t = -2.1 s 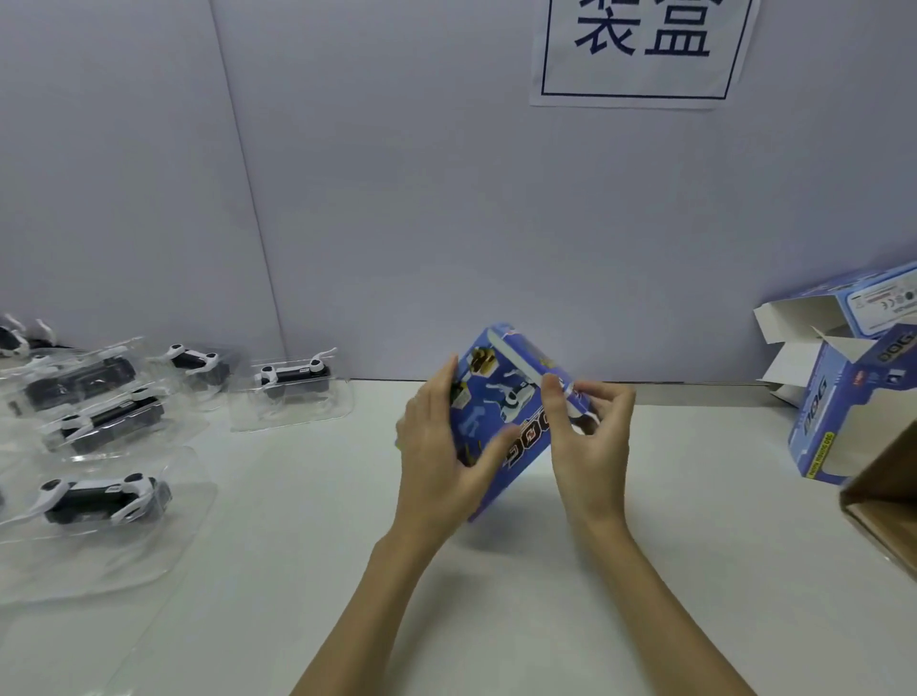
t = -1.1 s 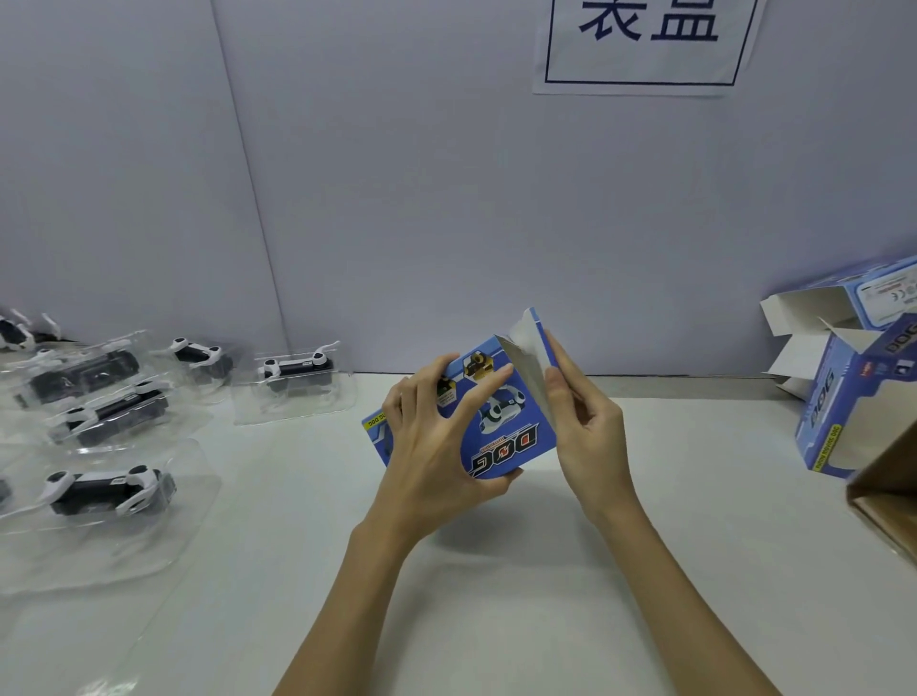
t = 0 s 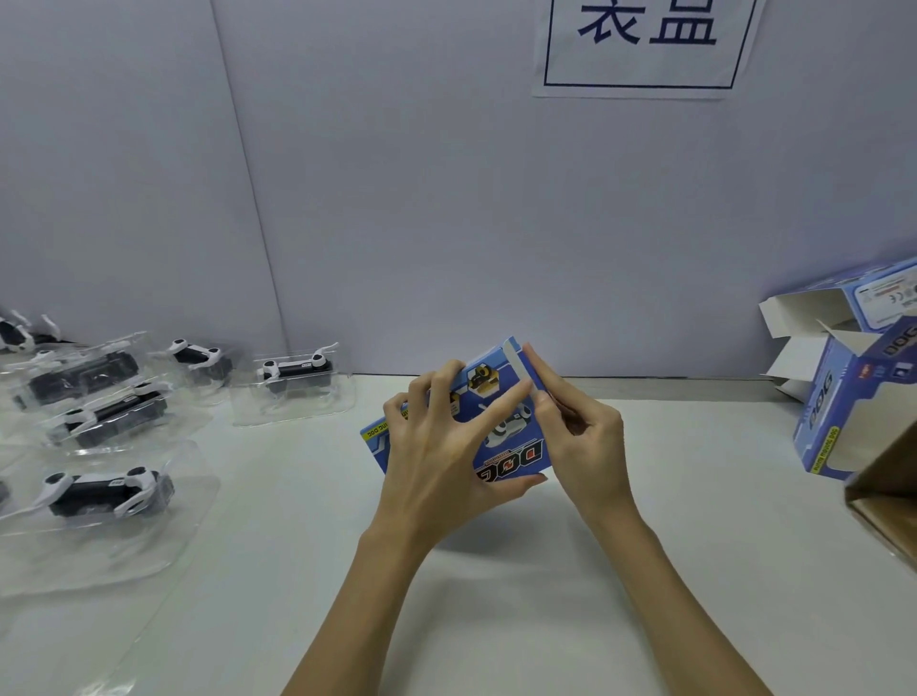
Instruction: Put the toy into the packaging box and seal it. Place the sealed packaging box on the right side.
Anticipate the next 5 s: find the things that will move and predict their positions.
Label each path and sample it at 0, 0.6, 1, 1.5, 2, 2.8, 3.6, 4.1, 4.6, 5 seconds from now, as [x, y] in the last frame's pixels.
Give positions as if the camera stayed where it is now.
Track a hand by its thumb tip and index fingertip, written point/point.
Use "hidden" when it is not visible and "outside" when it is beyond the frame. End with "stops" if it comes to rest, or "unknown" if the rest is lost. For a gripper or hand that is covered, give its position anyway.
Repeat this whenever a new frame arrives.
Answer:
blue DOG toy box: [461, 420] [458, 421] [458, 419] [441, 422] [447, 402] [485, 408] [483, 440] outside hidden hidden
blue DOG toy box: hidden hidden hidden hidden [641, 372] [641, 372] [641, 372] [641, 372] [637, 368] [585, 403]
left hand: [541, 468]/[509, 379] [542, 472]/[501, 364] [537, 464]/[487, 355] [503, 442]/[459, 345] [508, 444]/[445, 344] [420, 383]/[428, 378] [450, 413]/[443, 399] [410, 401]/[444, 416] [438, 416]/[464, 440] [463, 411]/[460, 401]
right hand: [539, 391]/[535, 350] [532, 396]/[525, 352] [520, 402]/[514, 350] [490, 418]/[501, 354] [500, 411]/[509, 362] [528, 397]/[560, 352] [546, 409]/[549, 415] [863, 331]/[888, 365] [653, 408]/[650, 403] [641, 368]/[653, 397]

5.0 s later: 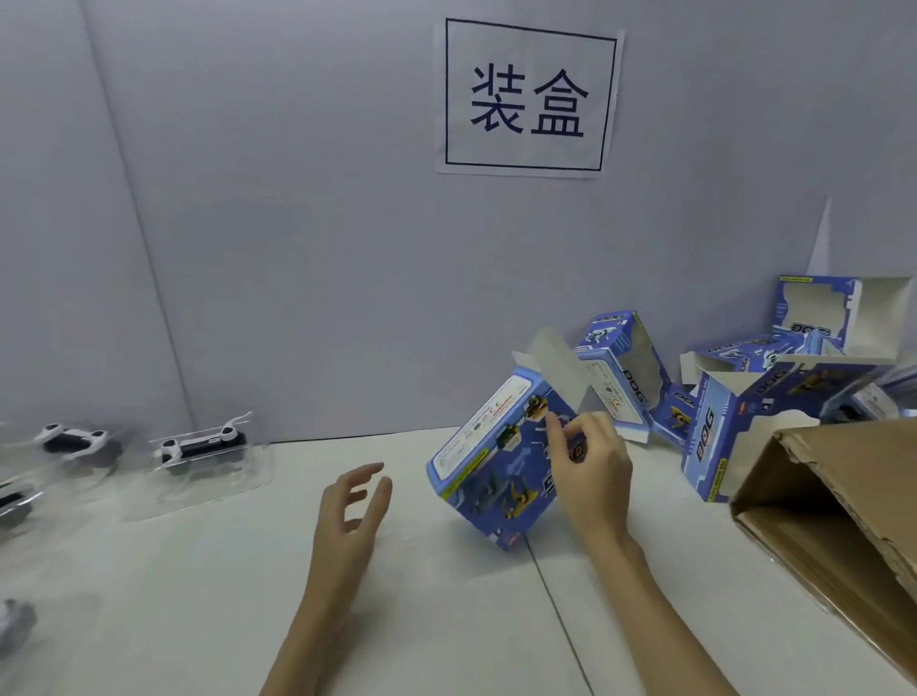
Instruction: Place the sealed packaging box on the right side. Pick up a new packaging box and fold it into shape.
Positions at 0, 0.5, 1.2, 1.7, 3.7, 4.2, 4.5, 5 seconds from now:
blue DOG toy box: [504, 456] [441, 478] [454, 527] [447, 536] hidden hidden hidden [329, 465]
robot dog toy in clear tray: [11, 626] [11, 626] [11, 626] [11, 626] [11, 626] outside [220, 457] [507, 460]
left hand: [388, 477]/[384, 466] [413, 470]/[367, 418] [431, 480]/[398, 434] [428, 473]/[400, 470] unknown
right hand: [551, 416]/[564, 443] [482, 433]/[507, 400] [478, 448]/[475, 414] [478, 435]/[506, 383] [109, 619]/[101, 561] [1, 672]/[41, 620] [227, 520]/[261, 494] [492, 488]/[513, 492]

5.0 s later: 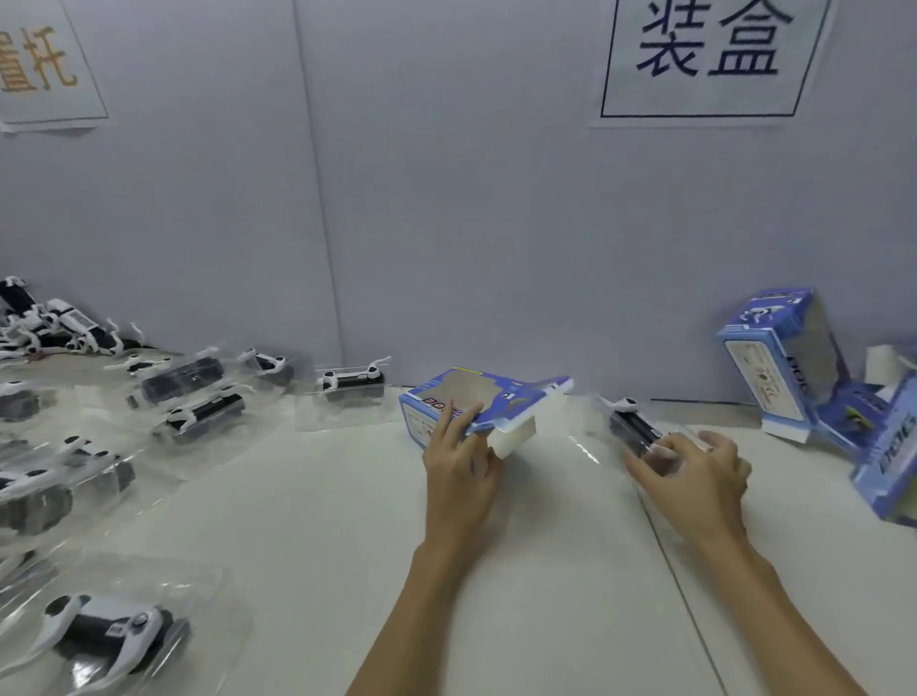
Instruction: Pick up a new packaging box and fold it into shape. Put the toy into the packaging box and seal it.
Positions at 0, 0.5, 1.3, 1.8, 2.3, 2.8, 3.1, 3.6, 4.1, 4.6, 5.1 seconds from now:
blue DOG toy box: [466, 410] [477, 411] [496, 408] [481, 414] [502, 416] [528, 443] [560, 444] [574, 472] [576, 482] [580, 481] [573, 475]
robot dog toy in clear tray: [639, 433] [605, 473] [598, 448] [588, 444] [592, 452] [567, 447] [564, 441] [567, 409] [566, 409] [570, 409] hidden
left hand: [486, 454]/[493, 441] [467, 478]/[501, 415] [490, 465]/[515, 406] [515, 469]/[519, 400] [529, 487]/[552, 416] [582, 463]/[561, 395] [584, 453]/[563, 382] [573, 439]/[513, 378] [573, 436]/[551, 393] [565, 412]/[533, 383] [548, 418]/[540, 394]
right hand: [619, 459]/[644, 467] [616, 491]/[631, 438] [617, 466]/[623, 423] [605, 463]/[622, 412] [612, 467]/[626, 417] [614, 432]/[625, 394] [603, 422]/[608, 421] [629, 409]/[620, 390] [635, 414]/[607, 400] [636, 405]/[656, 360] [605, 425]/[612, 402]

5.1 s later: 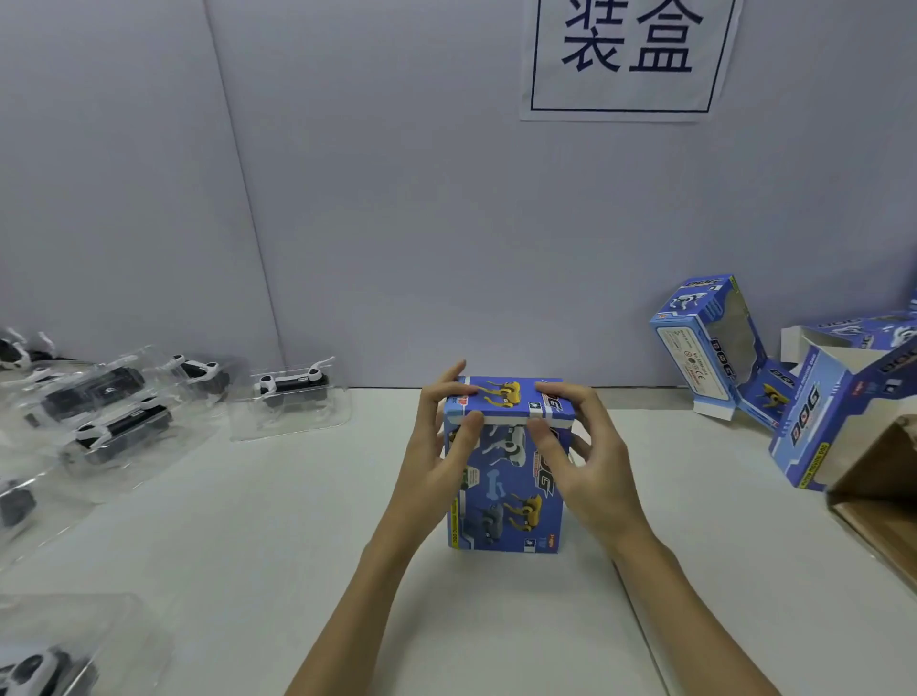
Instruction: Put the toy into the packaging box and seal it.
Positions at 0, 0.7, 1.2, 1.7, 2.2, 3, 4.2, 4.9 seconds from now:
blue DOG toy box: [506, 466] [466, 447] [466, 447] [460, 448] [455, 443] [455, 446] [448, 441] [449, 440]
left hand: [479, 411]/[473, 387] [536, 500]/[494, 385] [535, 498]/[496, 389] [532, 491]/[518, 396] [525, 482]/[510, 393] [538, 478]/[516, 406] [522, 453]/[494, 388] [529, 454]/[470, 374]
right hand: [535, 414]/[543, 391] [540, 418]/[547, 390] [545, 418]/[545, 380] [538, 424]/[533, 373] [532, 427]/[527, 376] [543, 419]/[523, 383] [509, 437]/[537, 385] [516, 439]/[526, 389]

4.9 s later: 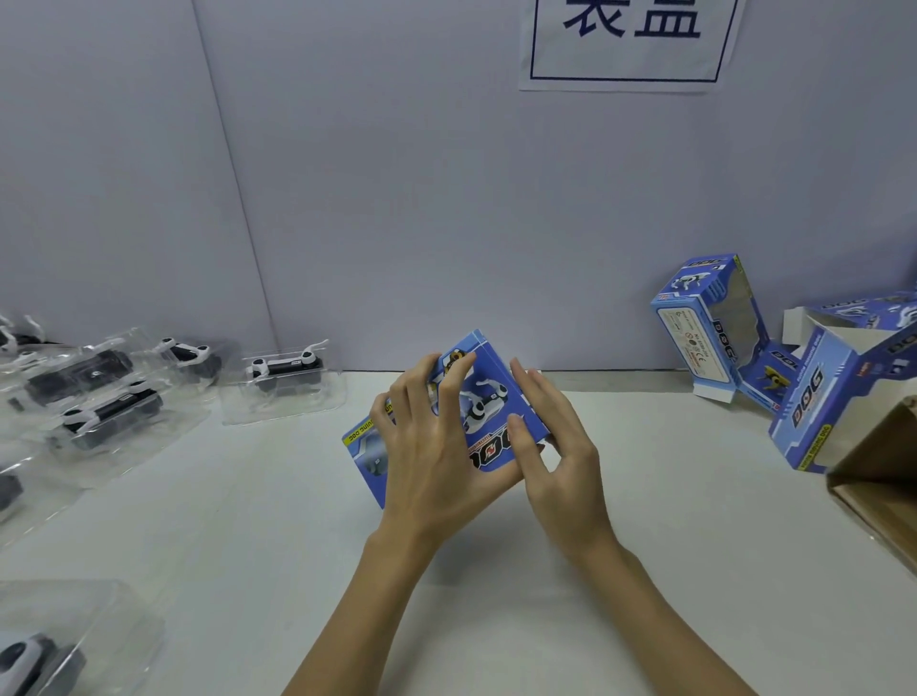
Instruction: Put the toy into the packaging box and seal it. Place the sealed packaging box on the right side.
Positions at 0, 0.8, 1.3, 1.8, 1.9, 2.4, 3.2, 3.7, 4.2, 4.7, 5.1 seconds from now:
blue DOG toy box: [444, 423] [466, 416] [459, 417] [506, 431] [492, 438] outside hidden hidden hidden hidden hidden
blue DOG toy box: [711, 323] [711, 323] [711, 323] [711, 323] [711, 323] [711, 323] [710, 310] [608, 311] [453, 398] [520, 458] [517, 481]
robot dog toy in clear tray: hidden hidden hidden [510, 418] [498, 423] outside hidden hidden hidden hidden hidden
left hand: [527, 437]/[466, 355] [531, 459]/[492, 369] [421, 379]/[393, 394] [475, 411]/[466, 396] [461, 409]/[458, 401] [443, 412]/[463, 434] [466, 437]/[479, 463] [453, 422]/[467, 441] [424, 405]/[449, 398] [510, 458]/[453, 359] [486, 406]/[471, 373]
right hand: [513, 422]/[524, 370] [531, 409]/[539, 359] [502, 447]/[530, 368] [580, 386]/[572, 405] [571, 399]/[573, 426] [828, 344]/[831, 364] [688, 342]/[689, 276] [611, 362]/[598, 308] [532, 449]/[504, 440] [549, 410]/[577, 360] [550, 422]/[561, 371]

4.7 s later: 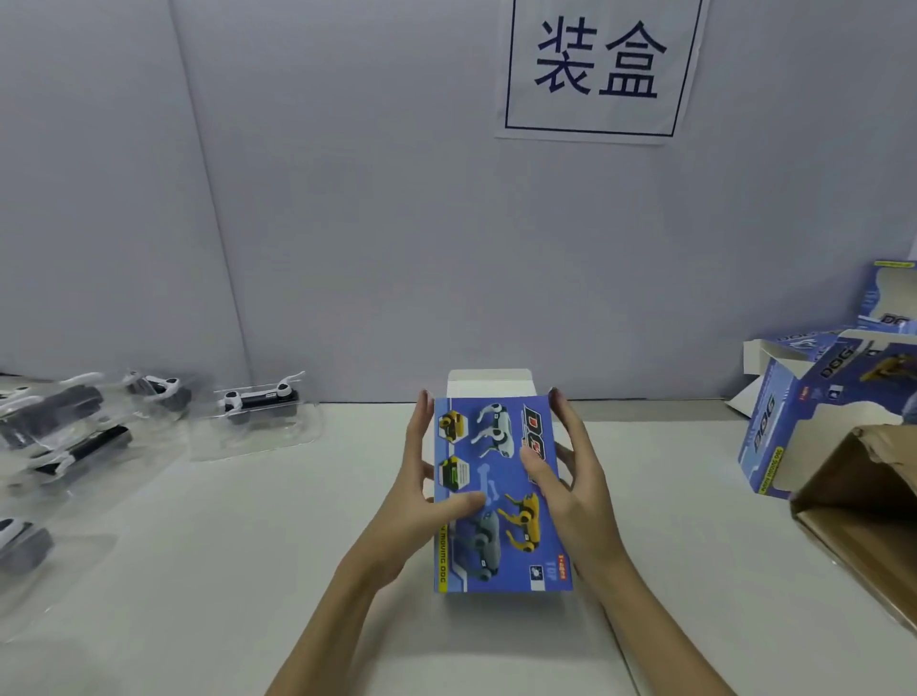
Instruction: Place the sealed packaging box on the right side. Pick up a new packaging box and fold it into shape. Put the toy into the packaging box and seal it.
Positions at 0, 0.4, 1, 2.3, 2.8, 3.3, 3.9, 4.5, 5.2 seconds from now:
blue DOG toy box: [500, 492] [498, 516] [502, 529] hidden hidden [371, 463] [342, 451] [374, 448] [385, 444]
robot dog toy in clear tray: outside outside outside outside outside [390, 390] [542, 439] [492, 462] [503, 478]
left hand: [491, 493]/[434, 394] [466, 441]/[451, 408] [456, 421]/[422, 378] unknown
right hand: [528, 444]/[554, 394] [529, 456]/[539, 405] [555, 428]/[566, 399] unknown

